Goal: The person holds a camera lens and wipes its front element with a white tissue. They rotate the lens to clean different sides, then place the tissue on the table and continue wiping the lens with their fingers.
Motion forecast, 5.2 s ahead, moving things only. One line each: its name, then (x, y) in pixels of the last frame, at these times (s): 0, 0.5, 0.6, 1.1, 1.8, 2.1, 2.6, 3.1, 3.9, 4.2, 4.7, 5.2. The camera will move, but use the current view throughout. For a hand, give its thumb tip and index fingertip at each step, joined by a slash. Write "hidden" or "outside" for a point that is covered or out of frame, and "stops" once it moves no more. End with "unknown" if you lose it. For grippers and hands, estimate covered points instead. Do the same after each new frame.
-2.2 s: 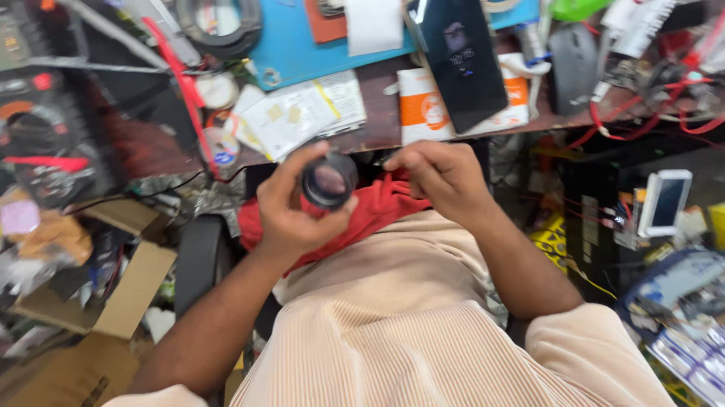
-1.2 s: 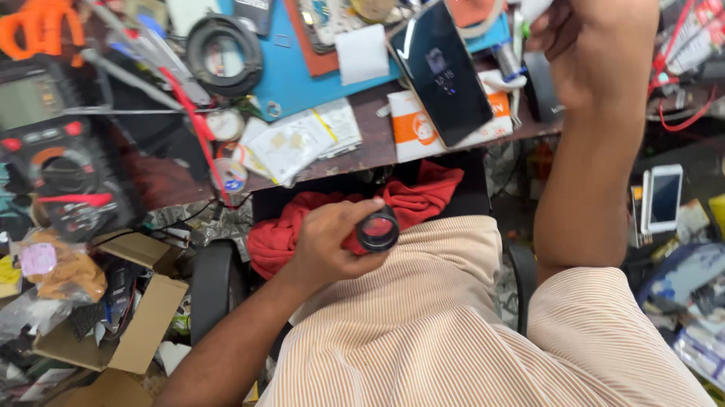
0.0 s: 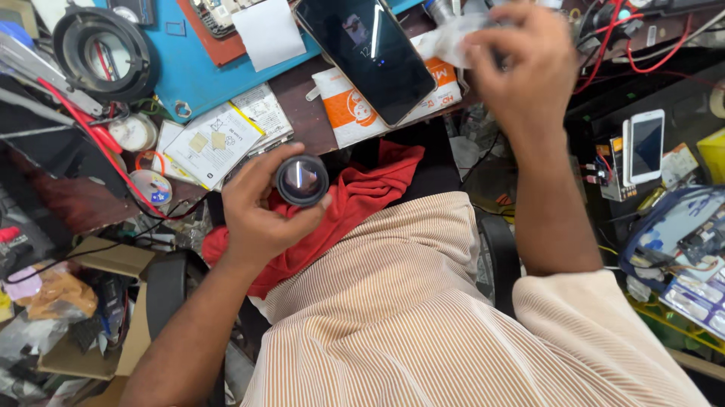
black cylindrical lens: (302, 180) (244, 217) (237, 217) (212, 197) (141, 178) (147, 165) (151, 183) (149, 199) (125, 210) (117, 211) (110, 210) (102, 214)
larger white tissue: (455, 41) (421, 38) stops
small white tissue: hidden hidden (460, 35) (339, 148) (247, 168) (218, 162) (213, 157) (161, 190) (147, 213) (135, 181) (134, 177) (120, 181)
left hand: (324, 196)/(297, 145) (267, 232)/(235, 187) (261, 232)/(230, 187) (240, 211)/(189, 166) (95, 207)/(171, 138) (97, 148)/(158, 157) (80, 175)/(160, 153) (92, 198)/(163, 173) (64, 210)/(130, 185) (54, 208)/(127, 186) (39, 215)/(121, 186) (28, 221)/(115, 188)

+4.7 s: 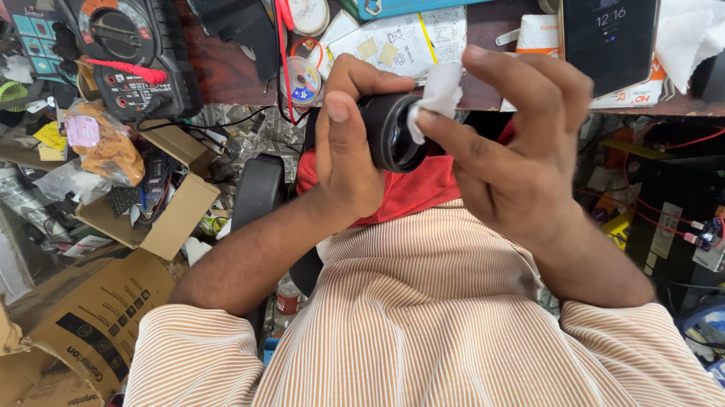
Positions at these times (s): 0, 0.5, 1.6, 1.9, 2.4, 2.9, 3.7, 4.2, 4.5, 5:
black cylindrical lens: (392, 132) (380, 134) (339, 129) (351, 129) (351, 124) (371, 136) (403, 152) (409, 162) (413, 170) (421, 179)
small white tissue: (437, 97) (429, 97) (381, 109) (407, 99) (398, 114) (484, 99) (526, 95) (577, 106) (586, 144) (503, 208)
left hand: (334, 108)/(394, 101) (315, 110)/(384, 101) (278, 110)/(354, 97) (279, 107)/(355, 93) (285, 73)/(371, 94) (310, 56)/(397, 113) (344, 85)/(426, 125) (359, 111)/(435, 136) (363, 129)/(434, 138) (375, 154)/(431, 136)
right hand: (454, 133)/(423, 121) (458, 120)/(413, 124) (406, 160)/(368, 147) (412, 131)/(403, 116) (405, 160)/(401, 153) (490, 138)/(496, 121) (556, 96)/(544, 82) (567, 105)/(581, 98) (552, 149)/(567, 139) (461, 197)/(480, 181)

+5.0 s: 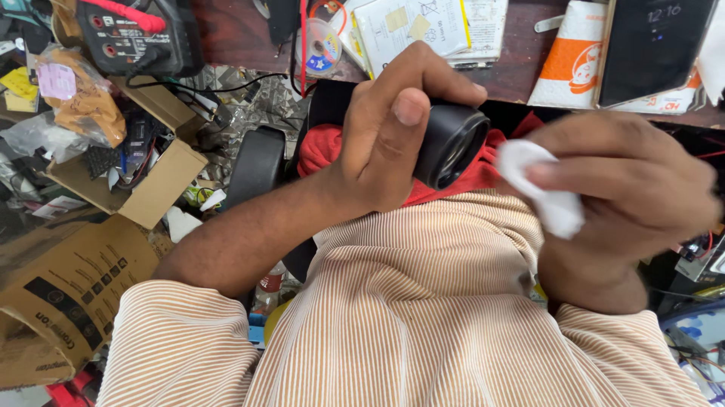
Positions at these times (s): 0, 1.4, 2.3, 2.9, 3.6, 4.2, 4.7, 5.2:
black cylindrical lens: (451, 145) (424, 144) (432, 144) (454, 145) (433, 108) (396, 67) (361, 56) (407, 73)
small white tissue: (542, 187) (448, 184) (468, 143) (472, 159) (446, 135) (436, 81) (396, 50) (417, 101)
left hand: (405, 104)/(462, 97) (371, 120)/(427, 97) (400, 96)/(446, 114) (451, 169)/(461, 104) (404, 84)/(436, 64) (368, 37)/(407, 43) outside (391, 41)/(411, 44)
right hand: (489, 172)/(521, 152) (463, 195)/(433, 189) (443, 187)/(449, 152) (493, 161)/(457, 119) (456, 142)/(440, 119) (459, 112)/(444, 74) (427, 105)/(398, 62) (458, 107)/(428, 79)

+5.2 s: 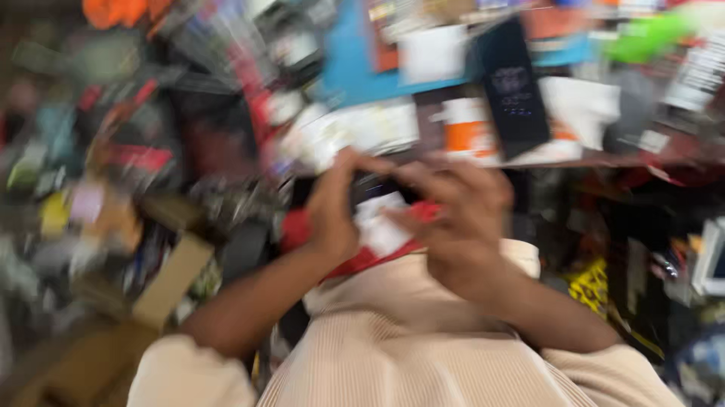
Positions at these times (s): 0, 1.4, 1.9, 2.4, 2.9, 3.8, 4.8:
black cylindrical lens: (374, 194) (381, 189) (380, 191) (385, 194) (390, 200) (382, 223) (384, 221)
small white tissue: (382, 224) (405, 211) (405, 173) (428, 162) (438, 172) (398, 194) (472, 195)
left hand: (356, 172)/(374, 171) (340, 156)/(388, 170) (346, 162)/(386, 175) (347, 171)/(383, 173) (350, 174)/(392, 181) (351, 175)/(387, 194) (348, 176)/(399, 204)
right hand: (420, 223)/(386, 207) (426, 211)/(396, 207) (426, 216)/(387, 190) (439, 205)/(411, 186) (444, 210)/(422, 197) (424, 240)/(397, 219) (466, 220)/(478, 208)

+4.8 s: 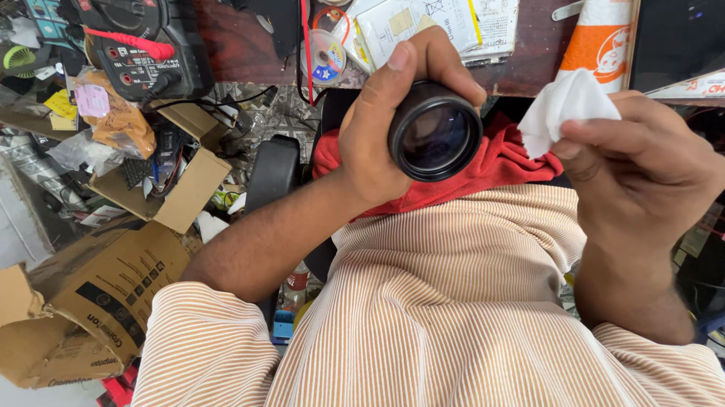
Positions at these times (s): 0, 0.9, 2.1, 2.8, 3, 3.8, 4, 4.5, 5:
black cylindrical lens: (435, 133) (442, 149) (440, 115) (419, 88) (416, 94) (413, 115) (415, 114) (416, 106) (428, 120)
small white tissue: (565, 109) (498, 147) (461, 125) (449, 108) (440, 96) (449, 122) (462, 85) (461, 72) (474, 101)
left hand: (393, 51)/(460, 110) (416, 94)/(469, 119) (404, 63)/(452, 79) (376, 47)/(421, 54) (375, 52)/(422, 62) (365, 74)/(414, 79) (375, 73)/(420, 80) (367, 63)/(418, 74) (383, 79)/(431, 88)
right hand: (547, 144)/(569, 128) (516, 153)/(542, 143) (455, 126)/(476, 116) (459, 139)/(452, 94) (438, 162)/(431, 93) (438, 183)/(432, 138) (439, 166)/(448, 114) (436, 157)/(446, 101) (460, 159)/(458, 132)

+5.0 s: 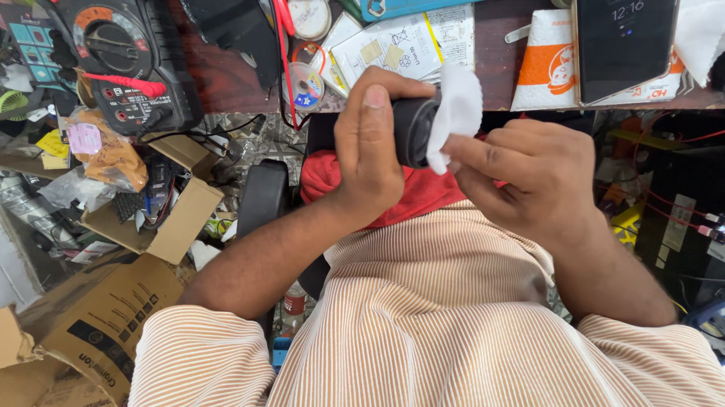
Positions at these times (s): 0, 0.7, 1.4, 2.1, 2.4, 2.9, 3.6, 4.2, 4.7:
black cylindrical lens: (415, 132) (410, 130) (456, 158) (469, 156) (448, 132) (422, 121) (431, 147) (429, 141) (437, 130)
small white tissue: (455, 113) (479, 102) (500, 113) (500, 96) (570, 153) (504, 153) (496, 139) (486, 149) (473, 119)
left hand: (370, 97)/(415, 104) (366, 90)/(413, 98) (456, 107)/(471, 124) (466, 122)/(467, 125) (440, 81)/(467, 90) (422, 48)/(465, 123) (431, 82)/(457, 144) (431, 86)/(448, 129) (436, 90)/(452, 106)
right hand: (447, 167)/(443, 142) (490, 148)/(484, 128) (536, 104)/(531, 109) (517, 120)/(499, 121) (569, 143)/(583, 126) (556, 143)/(581, 116) (541, 136)/(497, 95) (499, 162)/(487, 170) (479, 143)/(459, 140)

